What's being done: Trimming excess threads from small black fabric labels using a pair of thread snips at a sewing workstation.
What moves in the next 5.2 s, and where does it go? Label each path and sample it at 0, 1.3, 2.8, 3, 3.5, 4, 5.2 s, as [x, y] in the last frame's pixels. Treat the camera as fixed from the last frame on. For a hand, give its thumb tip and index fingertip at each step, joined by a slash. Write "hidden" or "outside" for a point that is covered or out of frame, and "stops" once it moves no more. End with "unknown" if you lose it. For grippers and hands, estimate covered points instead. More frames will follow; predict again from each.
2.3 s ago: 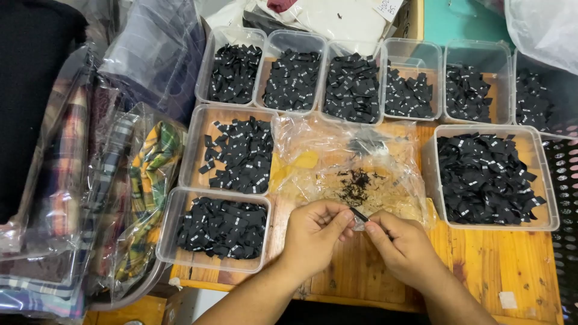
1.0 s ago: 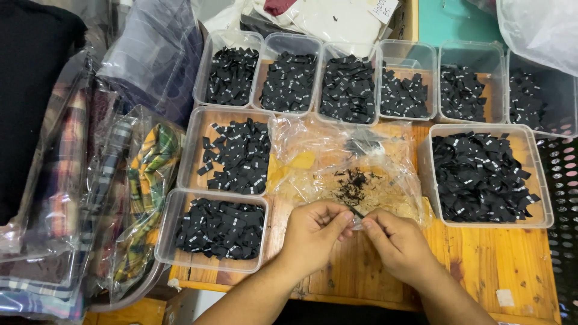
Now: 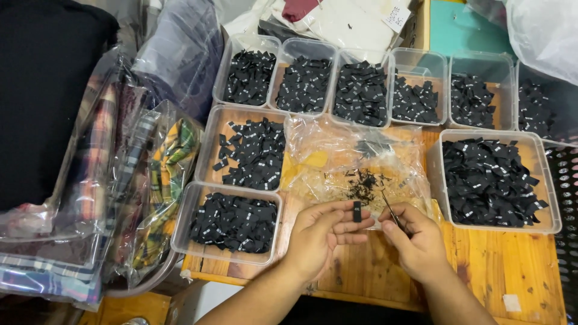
black thread snips: [395, 217] [456, 103] [485, 186] [495, 185] [445, 210] [410, 211] [402, 211]
small black fabric label: hidden hidden hidden [473, 186] [402, 204] [373, 205] [369, 205]
left hand: [342, 212]/[356, 206] [360, 222]/[368, 214] [381, 225]/[389, 218] [378, 224]/[386, 218] [399, 223]/[402, 208] [377, 210]/[380, 202] [367, 208]/[362, 205]
right hand: [385, 223]/[382, 221] [445, 107]/[448, 106] [471, 194]/[478, 200] [469, 192]/[471, 198] [416, 212]/[414, 215] [383, 214]/[376, 208] [375, 215]/[376, 210]

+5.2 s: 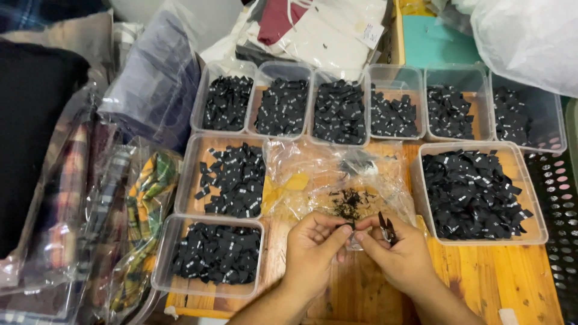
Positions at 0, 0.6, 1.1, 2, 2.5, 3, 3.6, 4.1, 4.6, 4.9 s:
black thread snips: [387, 229] [386, 229] [388, 231] [355, 232] [355, 232] [353, 230] [352, 229] [352, 229] [369, 222] [382, 221]
small black fabric label: [352, 226] [352, 225] [350, 230] [346, 224] [348, 225] [348, 224] [346, 223] [348, 223] [350, 218] [346, 216]
left hand: [349, 230]/[344, 227] [351, 231]/[348, 222] [354, 234]/[356, 222] [344, 228]/[346, 223] [347, 231]/[349, 226] [347, 229]/[348, 226] [346, 227]/[347, 225] [345, 227]/[347, 226] [343, 224]/[348, 219] [326, 217]/[346, 212]
right hand: [360, 236]/[360, 230] [360, 234]/[356, 231] [363, 235]/[364, 238] [360, 244]/[357, 251] [360, 244]/[363, 256] [358, 241]/[361, 259] [357, 240]/[360, 259] [356, 239]/[354, 256] [377, 229]/[368, 249] [373, 230]/[367, 231]

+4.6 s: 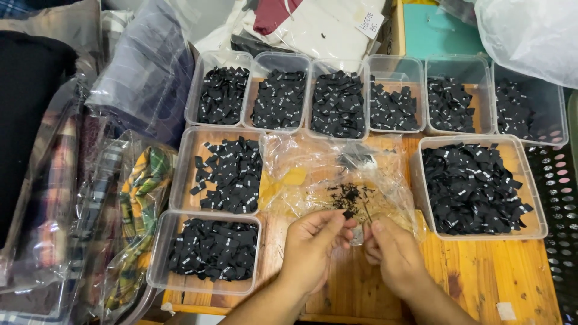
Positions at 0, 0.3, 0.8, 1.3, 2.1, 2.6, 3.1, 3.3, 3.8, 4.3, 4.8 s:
black thread snips: [368, 218] [381, 217] [381, 222] [392, 225] [507, 223] [471, 199] [475, 198] [491, 194] [488, 192] [393, 224] [390, 224]
small black fabric label: [349, 214] [345, 212] [353, 221] [359, 246] hidden hidden hidden hidden hidden hidden hidden
small black fabric label: hidden hidden hidden hidden hidden hidden hidden hidden [467, 186] [352, 224] [347, 226]
left hand: [342, 220]/[347, 215] [324, 213]/[345, 208] [346, 225]/[356, 218] [338, 257]/[347, 247] [243, 233]/[235, 211] [361, 271]/[364, 249] [362, 264]/[368, 244] [361, 263]/[369, 248] [369, 257]/[377, 250] [350, 237]/[349, 227] [345, 232]/[346, 229]
right hand: [376, 225]/[367, 245] [372, 226]/[366, 227] [363, 224]/[361, 211] [375, 230]/[376, 210] [485, 209]/[467, 210] [465, 206]/[458, 190] [463, 202]/[458, 197] [471, 197]/[467, 196] [471, 190]/[469, 185] [364, 230]/[365, 214] [367, 225]/[363, 220]

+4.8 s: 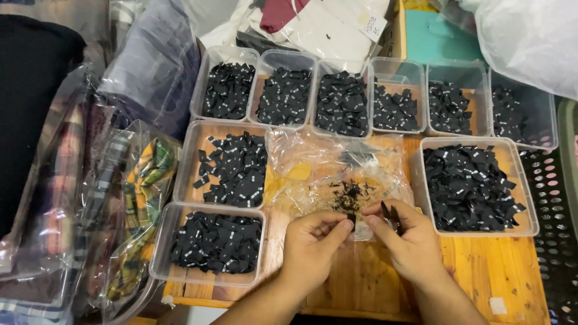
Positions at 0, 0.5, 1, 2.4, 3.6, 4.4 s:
black thread snips: [392, 218] [386, 219] [388, 222] [377, 223] [357, 227] [353, 221]
left hand: [350, 225]/[351, 222] [355, 230]/[359, 220] [349, 226]/[351, 202] [345, 221]/[350, 215] [343, 224]/[345, 222] [342, 219]/[344, 218]
right hand: [370, 219]/[365, 214] [366, 221]/[367, 219] [368, 221]/[362, 214] [363, 225]/[361, 226] [360, 235]/[358, 237] [357, 228]/[362, 240]

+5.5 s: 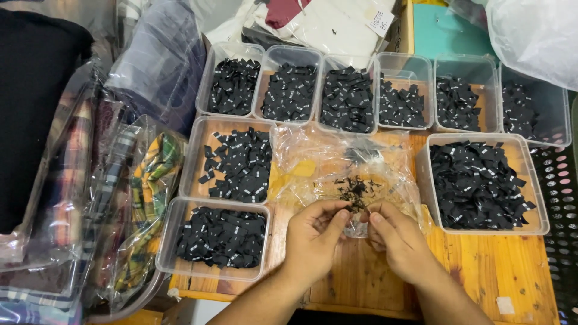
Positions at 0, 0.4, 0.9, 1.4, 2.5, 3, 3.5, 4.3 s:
right hand: [374, 215]/[364, 224] [364, 228]/[362, 230] [363, 230]/[361, 231] [361, 229]/[361, 230] [362, 228]/[362, 230] [362, 228]/[360, 229] [364, 227]/[362, 233] [377, 223]/[373, 217]

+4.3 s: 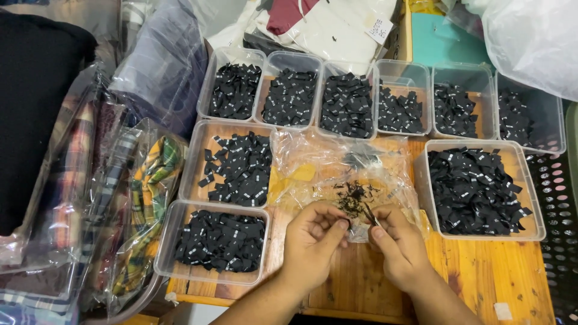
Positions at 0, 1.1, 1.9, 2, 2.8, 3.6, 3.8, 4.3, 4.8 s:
black thread snips: [371, 218] [386, 221] [386, 224] [387, 224] [370, 217] [359, 229] stops
small black fabric label: [349, 221] [357, 226] [362, 230] [362, 231] [349, 216] stops
left hand: [345, 223]/[344, 216] [353, 229]/[354, 222] [359, 232]/[362, 224] [360, 232]/[362, 225] [346, 222]/[346, 216] [346, 225]/[347, 222] stops
right hand: [376, 228]/[371, 221] [366, 230]/[364, 231] [367, 233]/[369, 238] [367, 233]/[369, 238] [376, 224]/[358, 226] [363, 236]/[371, 247] stops

